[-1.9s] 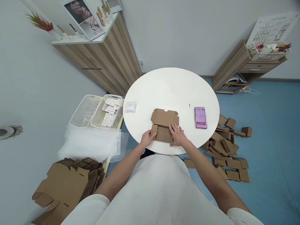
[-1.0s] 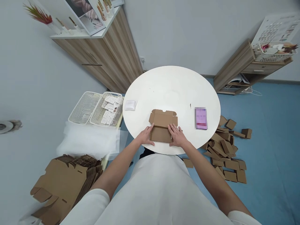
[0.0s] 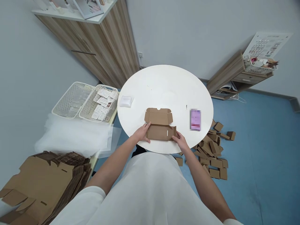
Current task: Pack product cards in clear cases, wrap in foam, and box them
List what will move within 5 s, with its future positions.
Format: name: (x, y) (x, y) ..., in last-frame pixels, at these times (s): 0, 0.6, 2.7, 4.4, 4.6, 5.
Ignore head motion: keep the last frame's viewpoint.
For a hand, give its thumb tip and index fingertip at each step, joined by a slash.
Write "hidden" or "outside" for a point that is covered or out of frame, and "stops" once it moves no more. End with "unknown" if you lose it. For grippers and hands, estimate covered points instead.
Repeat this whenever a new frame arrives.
brown cardboard mailer box: (159, 125) (158, 125) (164, 118) stops
white foam-wrapped packet: (126, 101) (126, 101) (126, 101) (127, 104) (131, 109) (155, 121)
left hand: (150, 143)/(151, 122) (152, 144)/(151, 123) (149, 124)/(154, 122) (122, 104)/(125, 103) (127, 113)/(128, 107) (150, 127)/(151, 119)
right hand: (173, 136)/(174, 130) (170, 134)/(169, 129) (174, 128)/(172, 125) (129, 106)/(133, 103) (133, 113)/(137, 107) (159, 128)/(160, 121)

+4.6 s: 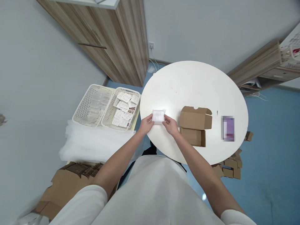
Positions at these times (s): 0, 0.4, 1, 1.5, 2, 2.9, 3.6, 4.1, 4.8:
brown cardboard mailer box: (195, 128) (195, 128) (195, 128) (195, 128) (195, 127) (191, 135) (189, 140) (189, 135) (187, 135)
white foam-wrapped packet: (158, 116) (192, 134) (199, 138) (201, 139) (202, 139) (192, 147) (191, 147) hidden hidden
left hand: (155, 122)/(153, 114) (184, 139)/(183, 129) (191, 145)/(194, 140) (190, 143)/(191, 135) (184, 128)/(175, 120) (174, 128)/(179, 129) (179, 128)/(179, 133) (181, 134)/(175, 126) (177, 135)/(173, 127)
right hand: (163, 122)/(164, 114) (194, 140)/(194, 132) (200, 144)/(196, 138) (202, 142)/(199, 137) (211, 126)/(207, 121) (216, 138)/(201, 133) (213, 139)/(199, 140) (200, 139)/(200, 135) (199, 141)/(201, 136)

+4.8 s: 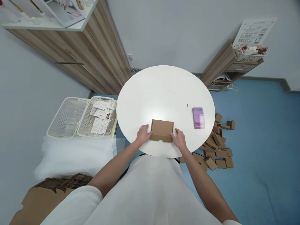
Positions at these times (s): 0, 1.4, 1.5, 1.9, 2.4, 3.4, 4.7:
brown cardboard mailer box: (162, 131) (161, 136) (161, 136) (162, 137) (161, 136) (164, 136) (240, 151)
left hand: (152, 132)/(149, 125) (152, 134)/(152, 127) (152, 134)/(152, 128) (151, 135)/(151, 130) (150, 132)/(150, 131) (156, 141)/(152, 132) (240, 152)/(236, 143)
right hand: (172, 134)/(175, 129) (175, 133)/(175, 141) (175, 133)/(175, 141) (174, 134)/(176, 142) (174, 135)/(171, 135) (172, 143)/(176, 138) (251, 162)/(250, 158)

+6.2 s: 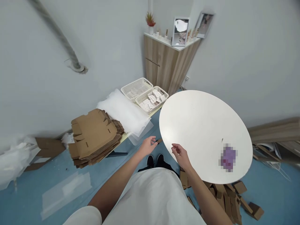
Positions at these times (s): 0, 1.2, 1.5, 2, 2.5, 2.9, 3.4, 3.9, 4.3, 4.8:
card of press-on nails: hidden hidden hidden hidden (149, 100) (148, 107) (160, 132) (191, 147) (200, 148) (205, 146)
left hand: (158, 143)/(157, 139) (147, 109)/(147, 107) (153, 107)/(152, 105) (154, 108)/(153, 105) (149, 102)/(148, 100) (144, 106)/(145, 106) (157, 130)/(158, 127) (186, 147)/(186, 147) (198, 145)/(197, 146) (201, 142)/(199, 139)
right hand: (173, 149)/(172, 146) (155, 110)/(154, 108) (156, 104)/(153, 103) (156, 103)/(154, 104) (150, 97)/(151, 97) (151, 102)/(151, 103) (166, 133)/(168, 130) (197, 152)/(196, 152) (206, 152)/(206, 151) (214, 150)/(210, 150)

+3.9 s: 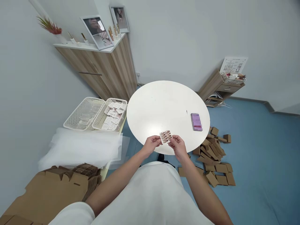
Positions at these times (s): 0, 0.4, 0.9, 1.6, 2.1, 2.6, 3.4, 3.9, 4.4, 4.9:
card of press-on nails: (165, 137) (173, 132) (176, 128) (157, 126) (139, 125) (137, 127) (135, 121) stops
left hand: (161, 140)/(162, 139) (170, 131)/(170, 132) (171, 127)/(169, 124) (155, 131)/(154, 122) (135, 129)/(136, 121) (132, 130)/(133, 123) (131, 129)/(134, 123) (131, 128)/(133, 121) (131, 127)/(133, 121) (131, 132)/(132, 126)
right hand: (171, 139)/(172, 138) (178, 133)/(178, 131) (182, 127)/(181, 128) (161, 131)/(160, 122) (142, 130)/(142, 122) (140, 131)/(142, 124) (136, 131)/(137, 125) (136, 128)/(137, 122) (136, 128)/(137, 122) (140, 134)/(140, 127)

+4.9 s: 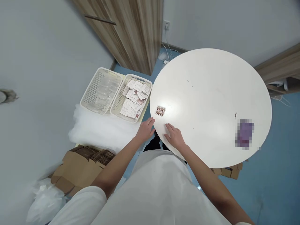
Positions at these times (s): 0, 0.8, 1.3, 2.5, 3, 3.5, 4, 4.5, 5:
clear plastic case: hidden hidden hidden (102, 101) (93, 108) (119, 143) (181, 159) (221, 156) (218, 149)
left hand: (154, 130)/(156, 121) (130, 160)/(130, 151) (103, 142)/(99, 131) (98, 103)/(98, 96) (92, 111)/(92, 107) (112, 150)/(114, 145) (171, 161)/(170, 153) (217, 157)/(210, 148) (217, 147)/(212, 137)
right hand: (166, 135)/(165, 125) (147, 153)/(145, 142) (118, 138)/(117, 128) (103, 107)/(104, 102) (99, 112)/(98, 112) (125, 149)/(131, 137) (187, 173)/(191, 167) (226, 168)/(225, 156) (231, 153)/(227, 147)

